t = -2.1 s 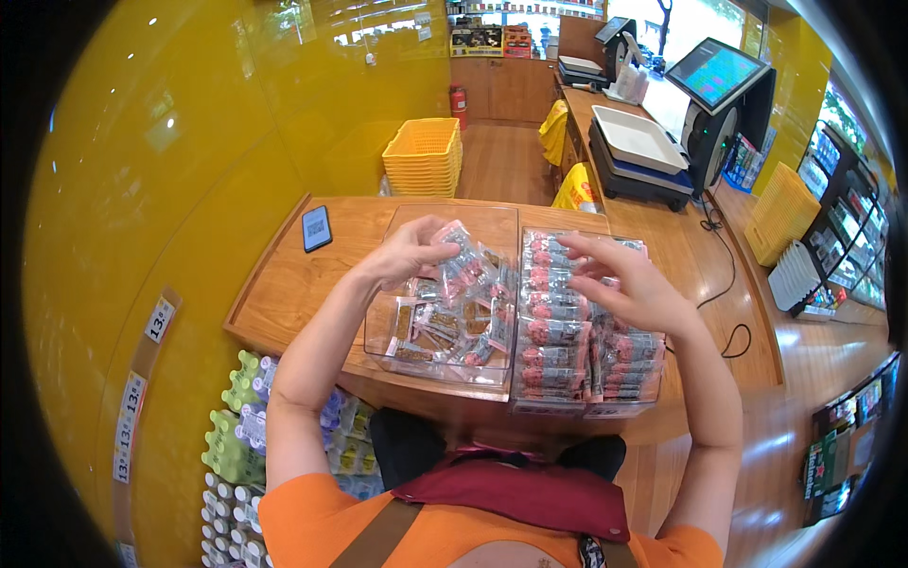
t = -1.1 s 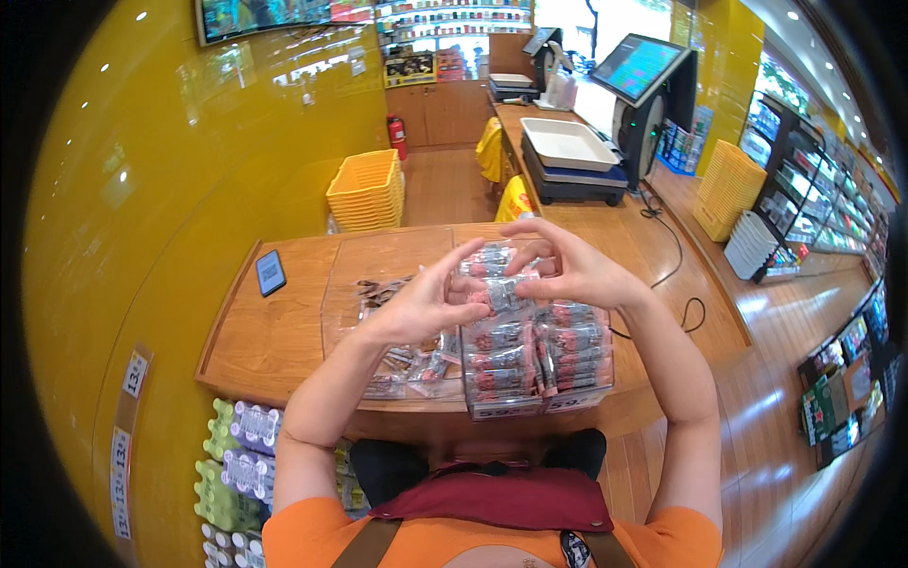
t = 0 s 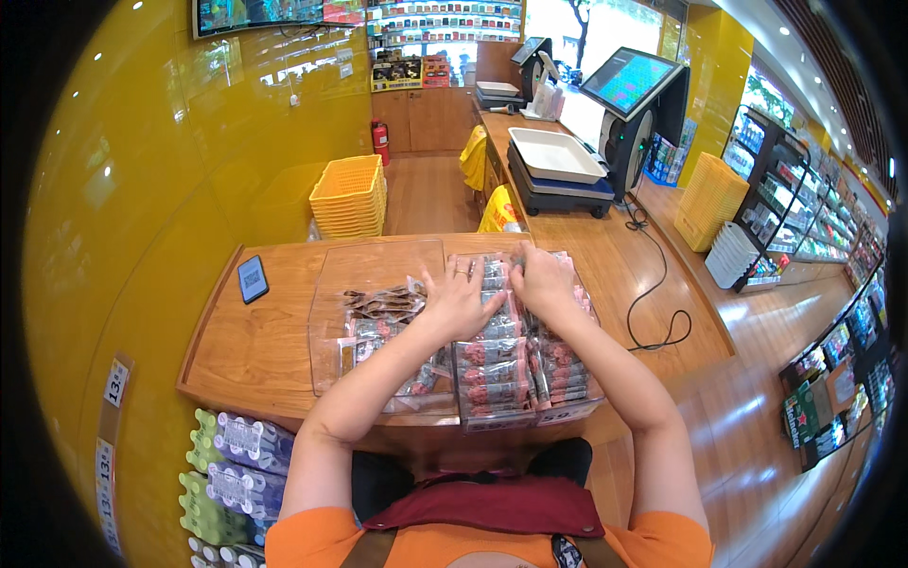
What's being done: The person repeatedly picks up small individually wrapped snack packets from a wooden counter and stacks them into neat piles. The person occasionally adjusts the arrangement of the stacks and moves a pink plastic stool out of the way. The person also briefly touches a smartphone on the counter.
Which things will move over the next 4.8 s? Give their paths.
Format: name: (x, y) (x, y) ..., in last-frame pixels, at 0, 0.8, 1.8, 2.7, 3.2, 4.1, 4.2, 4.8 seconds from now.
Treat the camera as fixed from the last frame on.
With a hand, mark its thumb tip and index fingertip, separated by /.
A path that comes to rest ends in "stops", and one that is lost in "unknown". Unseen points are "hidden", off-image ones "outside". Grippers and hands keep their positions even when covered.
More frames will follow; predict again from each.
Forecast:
pink and grey snack packet: hidden hidden hidden hidden (401, 313) (449, 252) (462, 251) (472, 266)
left hand: (504, 294)/(479, 258) (499, 287)/(470, 250) (530, 284)/(528, 258) (437, 381)/(419, 337) (401, 344)/(405, 335) (441, 262)/(446, 253) (447, 260)/(456, 251) (450, 266)/(467, 260)
right hand: (514, 266)/(521, 251) (516, 250)/(523, 244) (548, 266)/(542, 250) (632, 344)/(616, 343) (638, 339)/(623, 339) (530, 222)/(520, 212) (527, 238)/(519, 219) (511, 288)/(487, 281)

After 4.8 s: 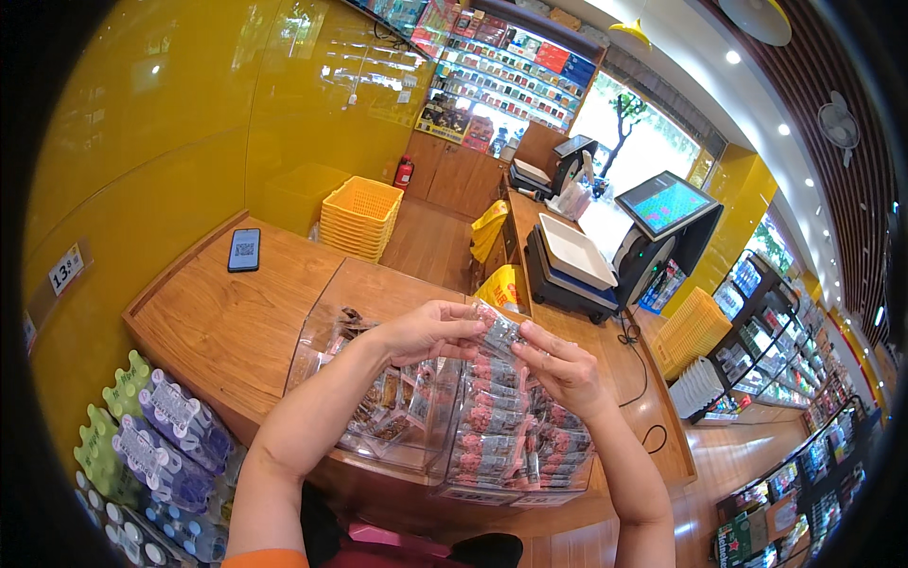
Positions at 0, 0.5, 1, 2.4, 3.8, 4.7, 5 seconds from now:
pink and grey snack packet: (497, 331) (503, 342) (510, 404) (495, 421) stops
pink and grey snack packet: hidden hidden hidden hidden (394, 380) (499, 351) (500, 387)
left hand: (481, 323)/(495, 323) (483, 332)/(495, 326) (469, 290)/(491, 313) (492, 329)/(500, 332) (397, 356)/(396, 349) (439, 292)/(435, 279) (441, 293)/(437, 281)
right hand: (531, 363)/(515, 350) (533, 337)/(541, 301) (520, 415)/(513, 388) (513, 449)/(512, 419) (548, 430)/(544, 399) (520, 353)/(516, 354) (517, 384)/(518, 383)

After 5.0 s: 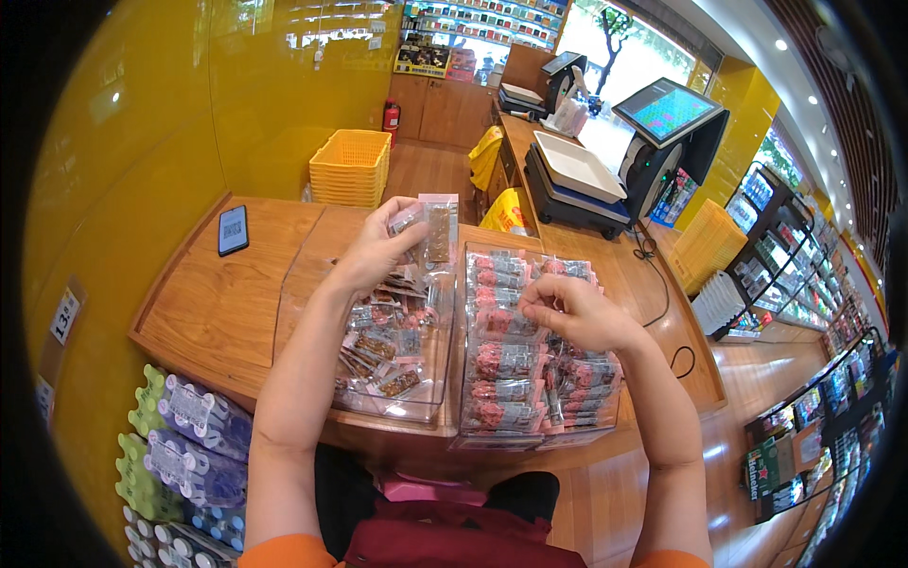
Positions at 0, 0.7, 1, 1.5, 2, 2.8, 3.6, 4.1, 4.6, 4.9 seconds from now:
pink and grey snack packet: (438, 231) (467, 240) (448, 253) (445, 224) (457, 226) (504, 214) (472, 237) (503, 305) stops
pink and grey snack packet: (406, 219) (433, 230) hidden hidden hidden (449, 237) (432, 216) (432, 228) (446, 225) (486, 260)
left hand: (429, 226)/(425, 214) (448, 236)/(453, 218) (434, 215)/(433, 191) (441, 227)/(458, 219) (451, 241)/(470, 225) (452, 226)/(471, 215) (457, 238)/(463, 207) (424, 216)/(437, 207) (452, 238)/(453, 210) (470, 270)/(472, 229)
right hand: (527, 315)/(528, 313) (463, 266)/(475, 262) (453, 268)/(458, 249) (465, 262)/(467, 224) (490, 233)/(484, 218) (530, 213)/(533, 212) (483, 251)/(482, 255) (537, 303)/(535, 303) (525, 298)/(519, 273) (502, 248)/(506, 211)

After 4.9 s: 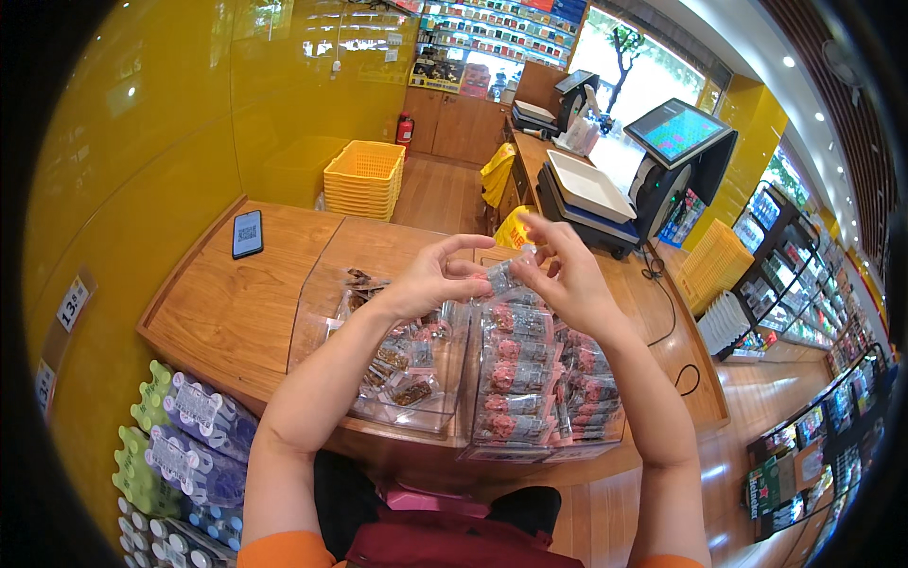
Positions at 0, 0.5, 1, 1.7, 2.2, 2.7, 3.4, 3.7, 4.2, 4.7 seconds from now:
pink and grey snack packet: (504, 275) (519, 288) (511, 294) (520, 297) (520, 297) (520, 297) hidden hidden hidden hidden
pink and grey snack packet: hidden hidden hidden hidden (409, 253) (371, 264) (476, 351) (546, 396) (602, 348) (550, 352)
left hand: (487, 285)/(489, 245) (479, 268)/(480, 265) (473, 269)/(474, 270) (413, 302)/(420, 280) (405, 261)/(421, 229) (383, 262)/(372, 240) (488, 359)/(501, 326) (543, 347)/(552, 344) (586, 310)/(590, 307) (527, 324)/(535, 309)
right hand: (519, 264)/(523, 229) (547, 277)/(541, 276) (533, 292)/(529, 285) (636, 361)/(628, 347) (665, 426)/(657, 416) (590, 498)/(573, 494) (597, 478)/(617, 420) (571, 400)/(575, 344) (629, 375)/(626, 362) (620, 413)/(618, 409)

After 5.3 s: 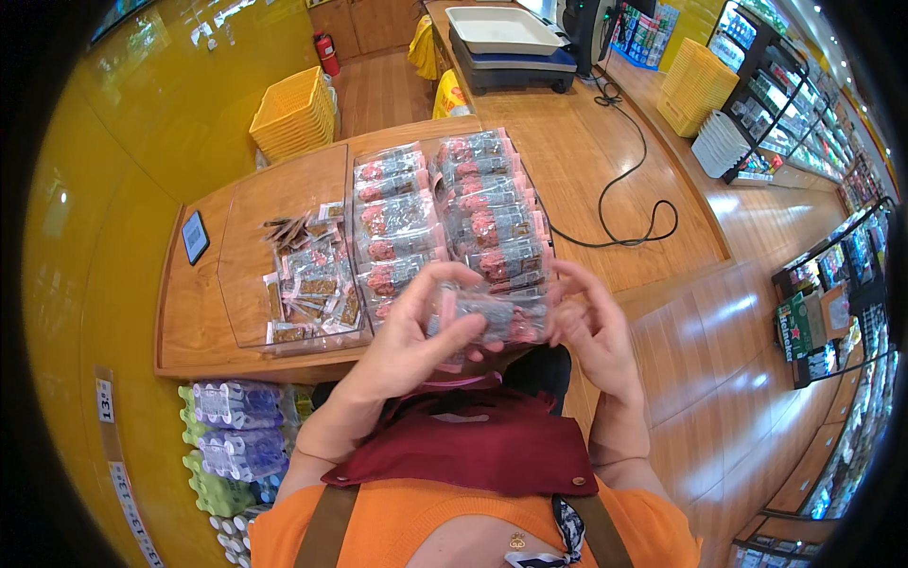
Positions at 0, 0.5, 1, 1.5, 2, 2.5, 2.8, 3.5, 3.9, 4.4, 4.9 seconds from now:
pink and grey snack packet: (492, 315) (511, 310) (562, 292) (506, 296) hidden hidden hidden hidden hidden hidden hidden
pink and grey snack packet: hidden (447, 311) (406, 292) (405, 312) (472, 312) (506, 294) (514, 277) hidden hidden hidden hidden
pink and grey snack packet: hidden hidden hidden hidden hidden hidden hidden hidden hidden (296, 222) (391, 244)
left hand: (472, 313)/(472, 278) (466, 301)/(475, 283) (422, 286)/(431, 259) (376, 263)/(394, 258) (450, 290)/(460, 271) (469, 305)/(473, 275) (501, 330)/(500, 262) (375, 289)/(348, 222) (329, 321)/(343, 280) (311, 239)/(311, 196) (433, 267)/(434, 223)
right hand: (551, 313)/(553, 279) (549, 314)/(540, 295) (586, 297)/(583, 283) (523, 320)/(509, 303) (500, 331)/(493, 299) (542, 294)/(531, 278) (533, 303)/(526, 259) (555, 320)/(581, 242) (633, 294)/(654, 252) (603, 275)/(608, 234) (457, 276)/(477, 212)

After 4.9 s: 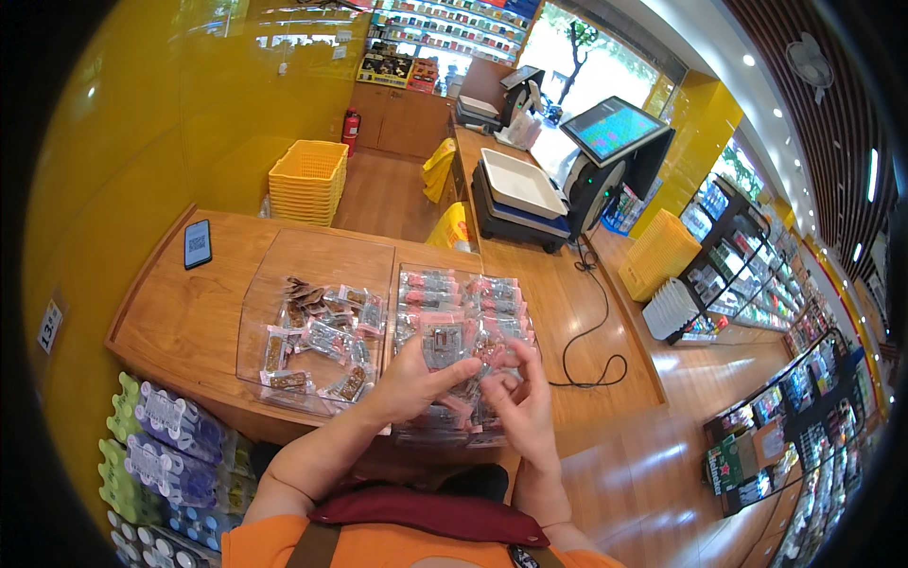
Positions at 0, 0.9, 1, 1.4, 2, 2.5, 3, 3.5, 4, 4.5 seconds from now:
pink and grey snack packet: (444, 342) (400, 312) (401, 314) (418, 313) (460, 369) (394, 334) (413, 319) (507, 331) (485, 339) hidden
pink and grey snack packet: (490, 348) (508, 340) (504, 341) (505, 350) hidden hidden hidden hidden hidden hidden
pink and grey snack packet: hidden hidden hidden hidden (486, 359) (474, 316) (489, 292) (497, 292) stops
left hand: (479, 367)/(476, 336) (401, 316)/(418, 317) (394, 318)/(419, 318) (426, 327)/(426, 304) (485, 379)/(481, 354) (392, 328)/(397, 310) (418, 335)/(418, 320) (477, 374)/(485, 349) (473, 371)/(471, 341) (349, 323)/(357, 309)
right hand: (484, 378)/(505, 337) (548, 344)/(546, 334) (541, 342)/(538, 333) (529, 361)/(530, 342) (513, 361)/(509, 354) (480, 322)/(488, 325) (484, 300)/(499, 303) (521, 325)/(527, 336) (480, 334)/(489, 350) (533, 335)/(533, 327)

